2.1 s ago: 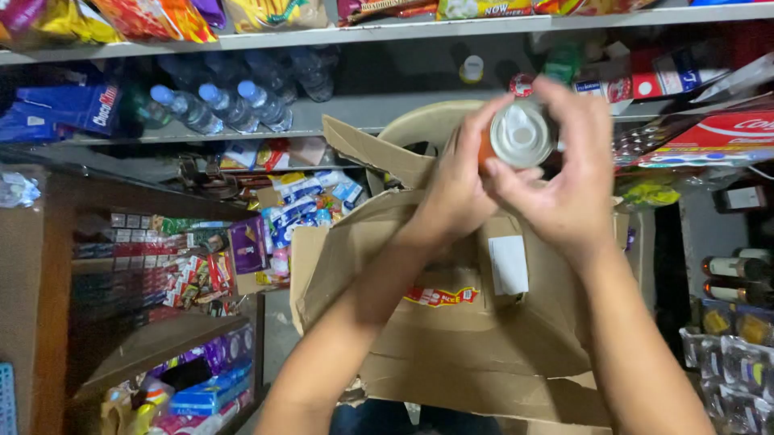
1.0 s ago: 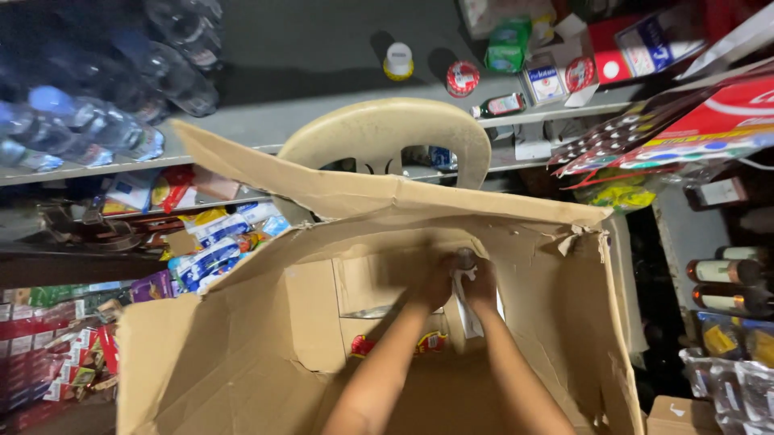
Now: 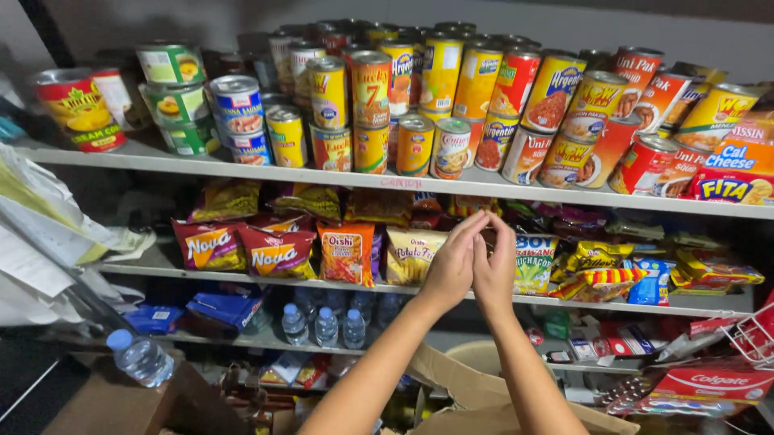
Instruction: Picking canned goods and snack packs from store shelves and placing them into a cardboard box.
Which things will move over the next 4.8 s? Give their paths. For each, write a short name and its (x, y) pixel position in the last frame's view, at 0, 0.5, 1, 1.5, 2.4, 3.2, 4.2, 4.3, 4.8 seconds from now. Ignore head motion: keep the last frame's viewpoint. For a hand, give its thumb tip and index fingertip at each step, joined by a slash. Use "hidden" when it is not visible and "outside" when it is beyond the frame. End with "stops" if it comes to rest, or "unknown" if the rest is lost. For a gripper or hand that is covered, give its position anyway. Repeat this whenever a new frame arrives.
white Century can with green pull tab: (451, 147) (451, 147) (463, 140) (574, 220) outside outside outside stops
large open cardboard box: (508, 405) (508, 405) (508, 405) (508, 405) (508, 405) (508, 405) outside outside outside
left hand: (473, 241)/(485, 217) (450, 170)/(454, 131) (457, 163)/(456, 143) (556, 235)/(551, 197) outside outside (487, 403)/(486, 401) (475, 398)/(477, 392) (505, 364)/(515, 347)
right hand: (479, 236)/(490, 214) (448, 172)/(461, 132) (453, 166)/(468, 147) (559, 241)/(602, 213) outside outside (535, 415)/(548, 406) (522, 410)/(535, 394) (513, 355)/(514, 340)

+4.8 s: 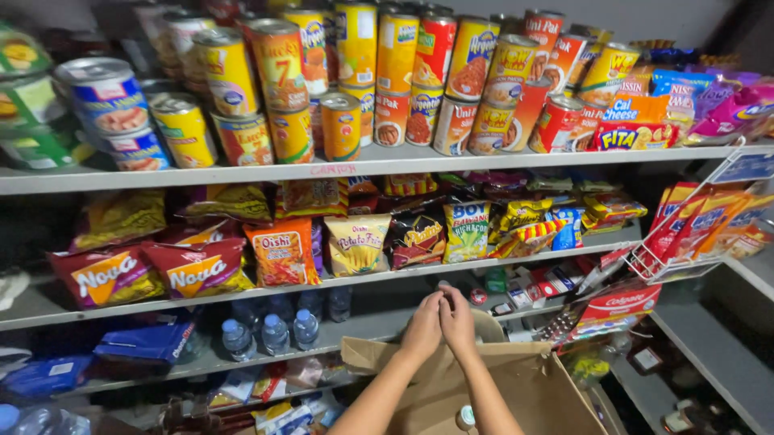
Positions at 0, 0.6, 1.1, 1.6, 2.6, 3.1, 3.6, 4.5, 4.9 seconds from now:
slim yellow-orange can: (340, 124) (348, 116) (364, 117) (439, 181) (494, 415) outside hidden hidden hidden
left hand: (436, 310)/(443, 293) (328, 146)/(318, 108) (338, 154)/(320, 111) (427, 200)/(412, 153) (486, 407)/(496, 390) (485, 424)/(488, 419) (490, 417)/(497, 407) (375, 238)/(387, 209) (315, 94)/(326, 56)
right hand: (442, 301)/(442, 288) (331, 134)/(341, 95) (334, 137)/(354, 113) (408, 188)/(456, 162) (490, 409)/(503, 394) (477, 426)/(489, 418) (492, 422)/(506, 408) (381, 234)/(390, 197) (319, 99)/(338, 44)

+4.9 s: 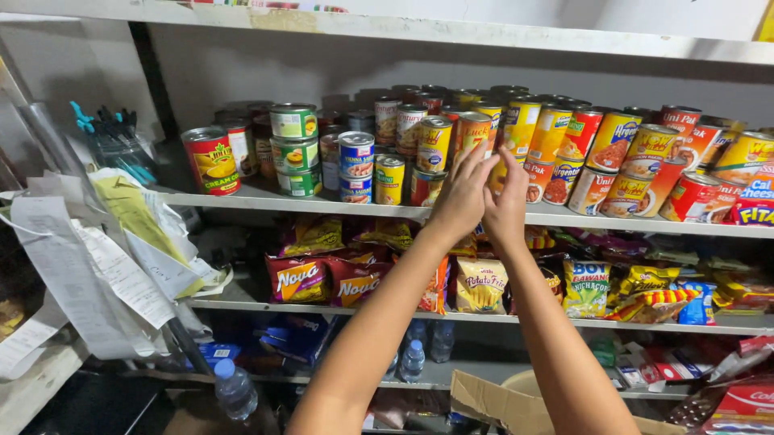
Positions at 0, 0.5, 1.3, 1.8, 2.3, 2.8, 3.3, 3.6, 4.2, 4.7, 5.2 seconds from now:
slim orange Lucky 7 can: (473, 137) (471, 131) (664, 292) outside outside outside hidden hidden hidden hidden hidden
slim orange can with green trim: (463, 185) (463, 185) (463, 185) (463, 185) (463, 185) (463, 185) (463, 185) (463, 185) (463, 185) (463, 185) (481, 167)
left hand: (486, 179)/(497, 157) (504, 123)/(498, 123) (658, 173)/(650, 162) outside outside outside outside outside (567, 305)/(572, 291) (494, 190)/(503, 156) (511, 178)/(501, 154)
right hand: (484, 181)/(506, 150) (466, 136)/(483, 115) (608, 189)/(645, 170) (770, 400)/outside outside outside outside outside (571, 307)/(573, 284) (497, 188)/(510, 150) (501, 187)/(517, 157)

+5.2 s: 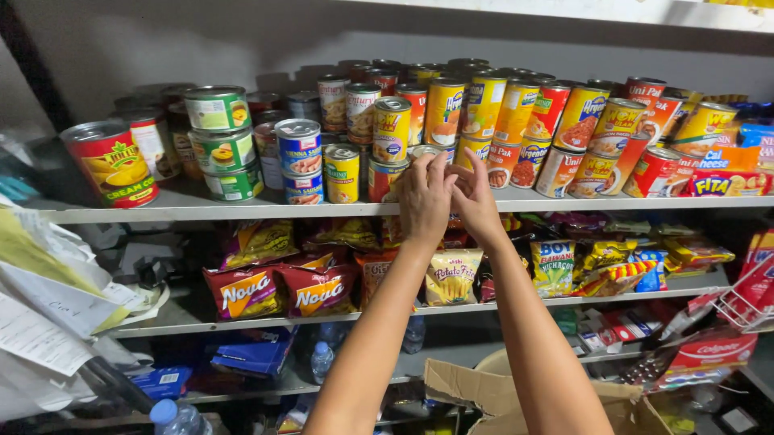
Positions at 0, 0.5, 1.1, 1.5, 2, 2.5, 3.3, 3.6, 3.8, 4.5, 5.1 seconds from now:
slim orange can with green trim: (424, 163) (442, 175) (535, 231) (598, 365) outside outside outside stops
yellow can with blue oval logo: (391, 130) (391, 130) (391, 130) (391, 130) (391, 130) (391, 130) (391, 130) (391, 130) (391, 130) (419, 112) (440, 113)
left hand: (454, 177)/(442, 152) (461, 194)/(465, 183) (554, 247)/(537, 206) (617, 371)/(602, 338) outside/(550, 434) outside (529, 409)/(530, 396) (523, 332)/(528, 317) (509, 269)/(511, 250) (435, 126)/(406, 86) (438, 133)/(425, 90)
right hand: (446, 185)/(460, 152) (438, 192)/(450, 163) (534, 252)/(558, 211) (608, 375)/(615, 344) outside outside (525, 411)/(524, 393) (519, 333)/(522, 317) (507, 267)/(511, 245) (420, 116)/(440, 77) (437, 118)/(468, 99)

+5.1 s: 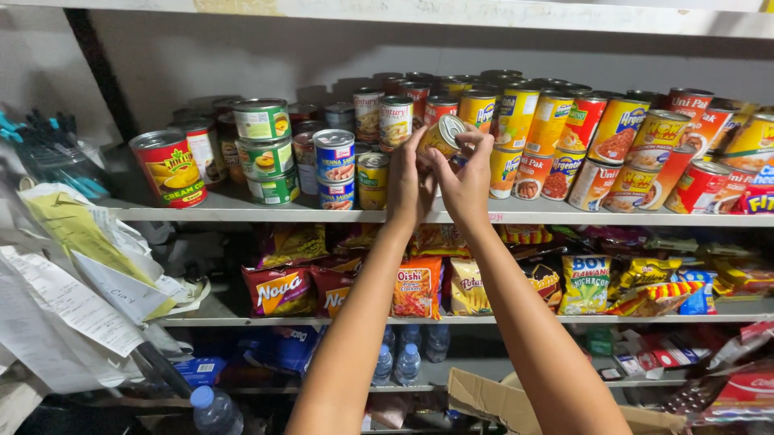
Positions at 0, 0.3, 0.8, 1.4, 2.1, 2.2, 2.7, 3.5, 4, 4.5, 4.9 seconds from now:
yellow can with blue oval logo: (443, 141) (474, 156) (626, 243) outside outside outside outside stops
wide Lucky 7 can: (411, 194) (411, 194) (411, 194) (411, 194) (411, 194) (411, 194) (411, 194) (411, 194) (432, 155) (430, 155) (449, 175)
left hand: (434, 165)/(420, 126) (463, 175)/(464, 138) (623, 275)/(628, 225) outside outside outside outside (506, 256)/(510, 232) (436, 176)/(439, 140) (436, 181)/(432, 154) (452, 196)/(422, 153)
right hand: (432, 152)/(461, 134) (468, 167)/(508, 144) (620, 257)/(662, 228) outside outside outside outside (515, 253)/(520, 231) (426, 166)/(440, 126) (419, 175)/(444, 132) (442, 199)/(470, 146)

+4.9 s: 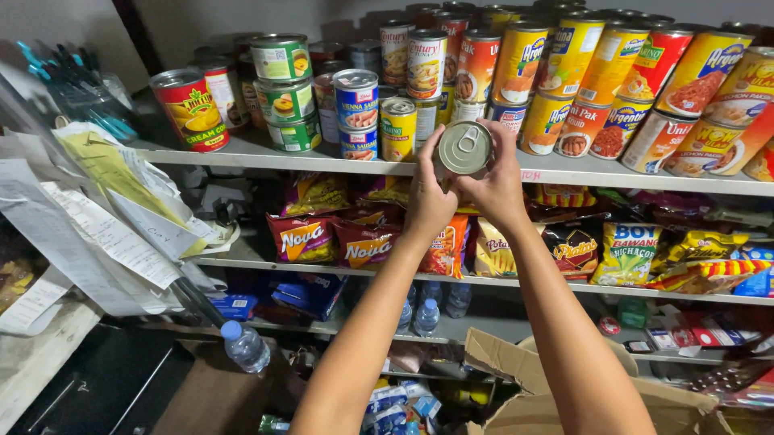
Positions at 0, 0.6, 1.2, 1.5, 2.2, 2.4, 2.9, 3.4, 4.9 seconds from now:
wide Lucky 7 can: (464, 151) (642, 261) (632, 396) outside outside outside outside outside hidden
large open cardboard box: (574, 399) (574, 399) (574, 399) (574, 399) (574, 399) (574, 399) outside outside (505, 351)
left hand: (463, 175)/(435, 131) (661, 299)/(618, 236) (641, 428)/(623, 383) outside outside outside/(545, 430) (489, 400)/(505, 406) (502, 384)/(518, 395) (403, 153)/(387, 120)
right hand: (454, 176)/(486, 124) (629, 291)/(665, 252) (633, 409)/(626, 382) outside outside (554, 428)/(544, 433) (614, 365)/(612, 376) (628, 371)/(621, 379) (407, 151)/(418, 112)

